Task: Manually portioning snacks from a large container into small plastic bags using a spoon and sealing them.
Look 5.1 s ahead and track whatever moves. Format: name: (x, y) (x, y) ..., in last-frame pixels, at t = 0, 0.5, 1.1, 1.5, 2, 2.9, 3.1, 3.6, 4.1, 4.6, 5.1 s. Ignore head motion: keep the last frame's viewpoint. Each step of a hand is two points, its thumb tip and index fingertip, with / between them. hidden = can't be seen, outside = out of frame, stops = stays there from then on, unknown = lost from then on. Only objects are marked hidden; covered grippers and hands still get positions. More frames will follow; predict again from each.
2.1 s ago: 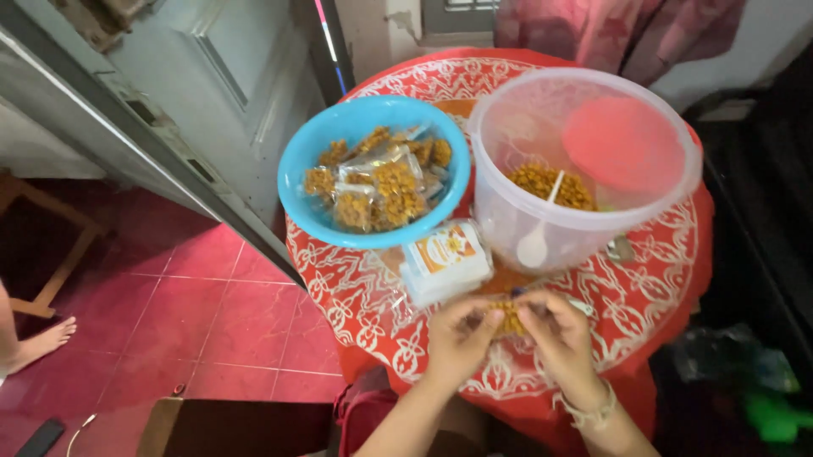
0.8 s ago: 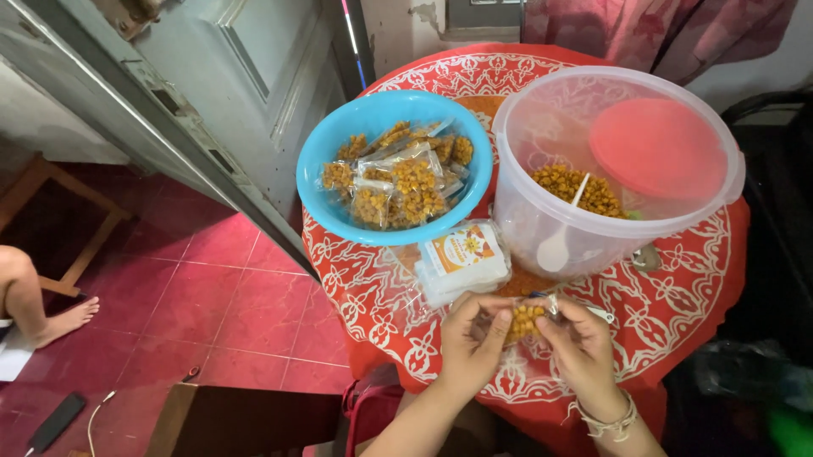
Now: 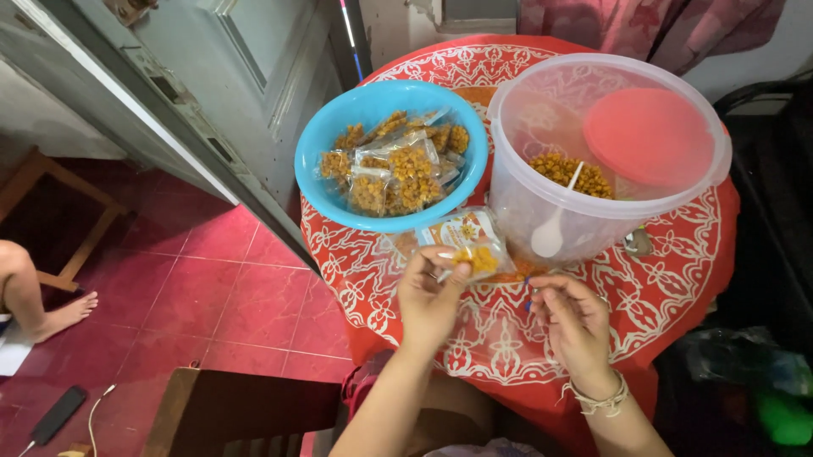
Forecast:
small clear bag of yellow snacks: (473, 259) (381, 182) (376, 176) stops
pack of plastic bags with orange label: (462, 240) (462, 240) (462, 240) (462, 240) (462, 240) (462, 240) (462, 240) (461, 251) (472, 272) (487, 263) (502, 282)
left hand: (467, 268)/(454, 264) (377, 183)/(388, 160) (508, 299)/(509, 297) (514, 330)/(516, 327) (509, 308)/(514, 296) (499, 321)/(502, 300) (480, 295)/(470, 265) (452, 285)/(443, 253) (451, 297)/(447, 270) (470, 316)/(403, 232) (439, 283)/(424, 251)
right hand: (548, 292)/(535, 281) (542, 291)/(531, 283) (541, 294)/(531, 287) (543, 294)/(533, 287) (532, 297)/(527, 289) (545, 278)/(517, 300) (563, 261)/(540, 288) (493, 281)/(500, 248) (480, 315)/(508, 234) (500, 290)/(529, 235) (518, 320)/(546, 257)

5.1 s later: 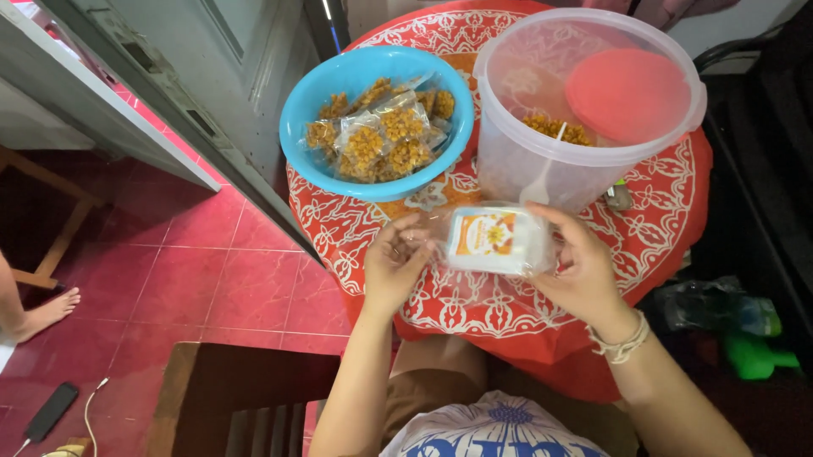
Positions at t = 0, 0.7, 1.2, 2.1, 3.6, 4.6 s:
pack of plastic bags with orange label: (493, 240) (506, 218) (507, 243) (506, 241) (504, 238) (493, 238)
left hand: (432, 245)/(417, 216) (490, 251)/(471, 195) (513, 279)/(510, 226) (425, 254)/(448, 212) (420, 242)/(424, 222) (383, 228)/(395, 221)
right hand: (510, 273)/(535, 211) (508, 238)/(542, 186) (525, 259)/(562, 214) (538, 254)/(573, 213) (538, 247)/(567, 213) (494, 262)/(540, 214)

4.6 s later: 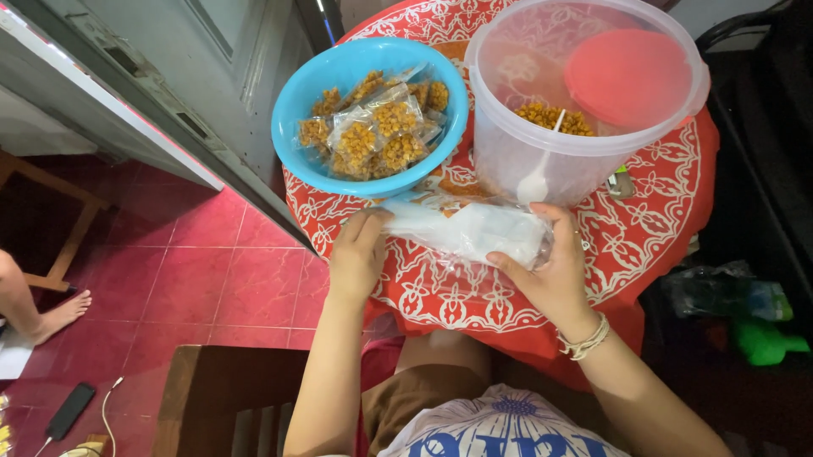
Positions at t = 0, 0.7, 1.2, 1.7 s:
pack of plastic bags with orange label: (489, 232) (488, 234) (475, 238) (473, 243)
thin bunch of empty plastic bags: (412, 221) (378, 223) (370, 208) (390, 208)
left hand: (378, 226)/(390, 218) (334, 230)/(350, 223) (322, 219)/(341, 212) (342, 219)/(360, 207)
right hand: (491, 257)/(537, 207) (493, 256)/(539, 212) (483, 274)/(524, 218) (476, 287)/(516, 225)

